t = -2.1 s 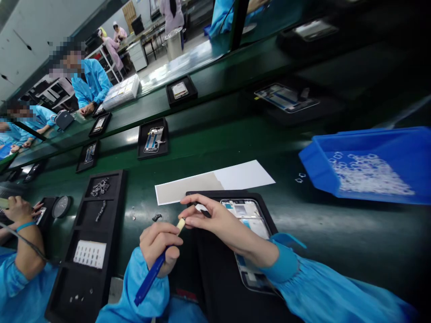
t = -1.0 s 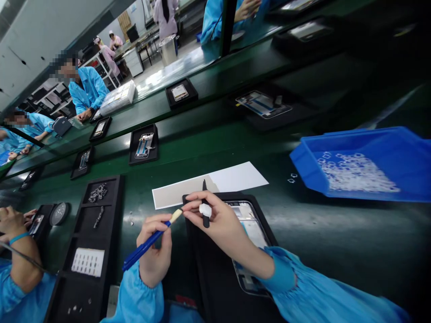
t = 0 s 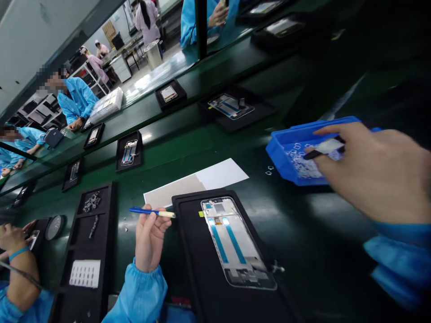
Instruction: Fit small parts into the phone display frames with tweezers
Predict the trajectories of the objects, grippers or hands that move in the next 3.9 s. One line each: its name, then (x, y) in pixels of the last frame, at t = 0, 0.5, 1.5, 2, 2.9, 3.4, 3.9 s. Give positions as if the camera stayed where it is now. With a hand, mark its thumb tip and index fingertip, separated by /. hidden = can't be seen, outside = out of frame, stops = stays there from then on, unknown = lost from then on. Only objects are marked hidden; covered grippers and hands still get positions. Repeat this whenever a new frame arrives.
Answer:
blue pen-shaped tool with cream tip: (152, 213) (180, 215) (211, 189) (212, 189) (179, 186) (152, 225) (156, 228)
black tweezers with white pad: (325, 148) (241, 194) (256, 191) (256, 191) (241, 190) (231, 189) (261, 207)
left hand: (156, 212)/(150, 207) (189, 215)/(185, 213) (220, 192)/(223, 189) (221, 192)/(224, 188) (192, 186)/(184, 186) (164, 223)/(161, 223) (168, 227)/(174, 228)
right hand: (309, 149)/(305, 141) (241, 195)/(223, 191) (248, 194)/(245, 184) (250, 195)/(244, 184) (232, 195)/(231, 184) (228, 198)/(218, 190) (244, 199)/(233, 196)

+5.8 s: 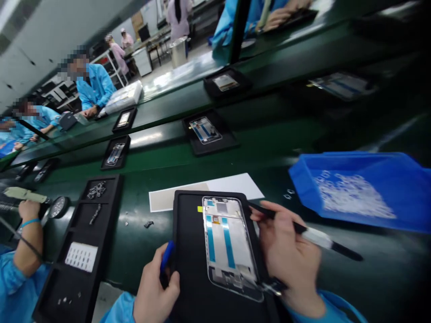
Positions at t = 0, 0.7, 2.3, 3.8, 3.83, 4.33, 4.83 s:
blue pen-shaped tool with cream tip: (166, 257) hidden hidden (162, 269) (162, 267) (120, 223) (146, 223)
black tweezers with white pad: hidden (252, 209) (261, 208) (320, 213) (306, 217) (270, 221) (239, 225)
black tray with phone display frame: (222, 253) (113, 155) stops
black tray with phone display frame: hidden (209, 236) (208, 280) (279, 305) (270, 305) (219, 280) (219, 280)
black tray with phone display frame: (116, 153) hidden hidden (196, 270) (196, 270) hidden hidden

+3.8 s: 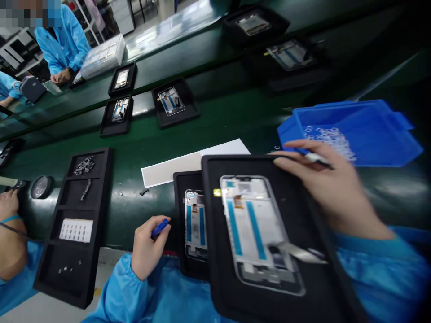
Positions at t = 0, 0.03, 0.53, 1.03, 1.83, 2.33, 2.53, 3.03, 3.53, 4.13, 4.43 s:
blue pen-shaped tool with cream tip: (160, 228) (160, 227) (114, 195) (141, 192) (161, 216) (138, 196) (125, 203) (124, 215) (143, 230) (139, 200) (141, 190)
black tweezers with white pad: (311, 157) (298, 163) (264, 171) (235, 178) (175, 191) (182, 184) (183, 183) (191, 185) (190, 193) (198, 190) (203, 188)
black tray with phone display frame: (266, 238) (258, 239) (214, 230) stops
left hand: (166, 224)/(169, 221) (166, 224)/(169, 221) (119, 196)/(118, 192) (143, 195)/(141, 189) (158, 201)/(159, 198) (137, 196)/(137, 191) (130, 196)/(134, 194) (126, 207)/(149, 210) (156, 218)/(163, 215) (151, 198)/(152, 197) (150, 189)/(148, 189)
right hand: (272, 157)/(283, 149) (262, 162)/(273, 153) unknown

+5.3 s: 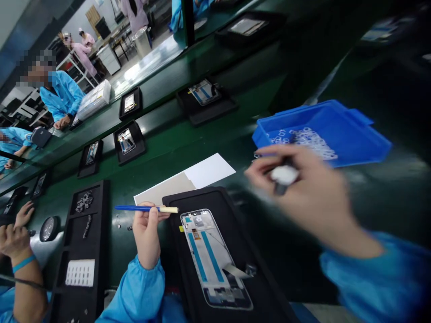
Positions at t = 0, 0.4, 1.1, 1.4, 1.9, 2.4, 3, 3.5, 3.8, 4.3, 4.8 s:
blue pen-shaped tool with cream tip: (146, 209) (157, 200) (180, 211) (180, 209) (191, 212) (200, 231) (199, 203) (197, 196) (197, 196) (185, 192) (194, 197)
black tweezers with white pad: (285, 172) (333, 147) (226, 206) (225, 207) (224, 208) (244, 199) (213, 164) (204, 166) (205, 165) (226, 190) (225, 199)
left hand: (155, 205)/(152, 206) (162, 195)/(160, 199) (194, 211)/(192, 206) (195, 209)/(193, 205) (205, 210)/(204, 208) (181, 217)/(190, 215) (190, 201)/(189, 191) (197, 199)/(189, 189) (197, 198)/(190, 189) (187, 194)/(190, 198) (194, 205)/(194, 212)
right hand: (254, 169)/(257, 155) (307, 144)/(308, 129) (225, 207)/(210, 203) (225, 206)/(211, 203) (224, 207)/(208, 203) (225, 192)/(213, 185) (199, 166)/(204, 170) (193, 171)/(198, 173) (190, 171)/(198, 173) (202, 190)/(215, 197) (204, 201)/(213, 208)

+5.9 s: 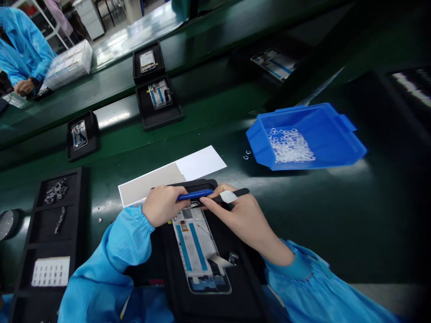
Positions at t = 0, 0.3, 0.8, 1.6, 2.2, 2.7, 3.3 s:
blue pen-shaped tool with cream tip: (195, 195) (192, 194) (149, 241) (67, 164) (79, 153) (126, 124) (114, 127)
black tweezers with white pad: (226, 196) (218, 199) (277, 210) (240, 187) (225, 184) (214, 139) (158, 122)
black tray with phone display frame: (201, 247) (201, 247) (200, 244) (95, 151) (79, 132) stops
black tray with phone display frame: (82, 135) (82, 135) (82, 135) (82, 135) (57, 141) (100, 100) (126, 113)
black tray with phone display frame: (159, 100) (159, 100) (159, 100) (159, 100) (159, 100) (159, 100) (129, 126)
left hand: (185, 201)/(185, 201) (185, 200)/(184, 201) (158, 242)/(158, 225) (84, 166)/(79, 160) (75, 158)/(76, 154) (118, 129)/(120, 121) (120, 128)/(115, 128)
right hand: (202, 195)/(207, 203) (199, 197)/(205, 205) (250, 198)/(238, 200) (230, 174)/(220, 166) (215, 175)/(208, 169) (202, 129)/(197, 123) (152, 120)/(155, 118)

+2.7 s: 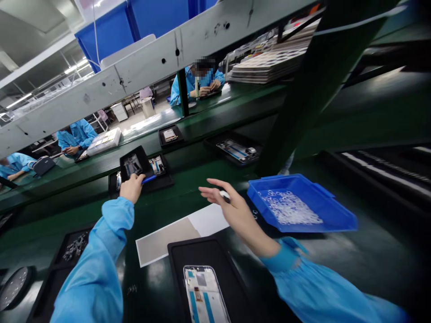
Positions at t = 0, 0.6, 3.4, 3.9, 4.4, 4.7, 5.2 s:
blue pen-shaped tool with cream tip: (148, 179) (138, 181) (175, 256) (178, 307) (143, 313) (120, 298) (132, 296)
black tweezers with white pad: (224, 195) (175, 178) hidden hidden (229, 267) (207, 257) (205, 259)
black tray with phone display frame: (209, 289) (209, 289) outside (214, 322) stops
black tray with phone display frame: (135, 165) (149, 171) hidden hidden (273, 278) stops
black tray with phone display frame: (158, 170) (154, 183) hidden hidden hidden hidden hidden
left hand: (142, 184)/(143, 177) (143, 182)/(138, 182) (179, 258)/(180, 241) (177, 306)/(166, 271) (141, 303)/(147, 295) (122, 294)/(124, 288) (135, 293)/(137, 290)
right hand: (212, 187)/(207, 181) (169, 176)/(171, 175) unknown

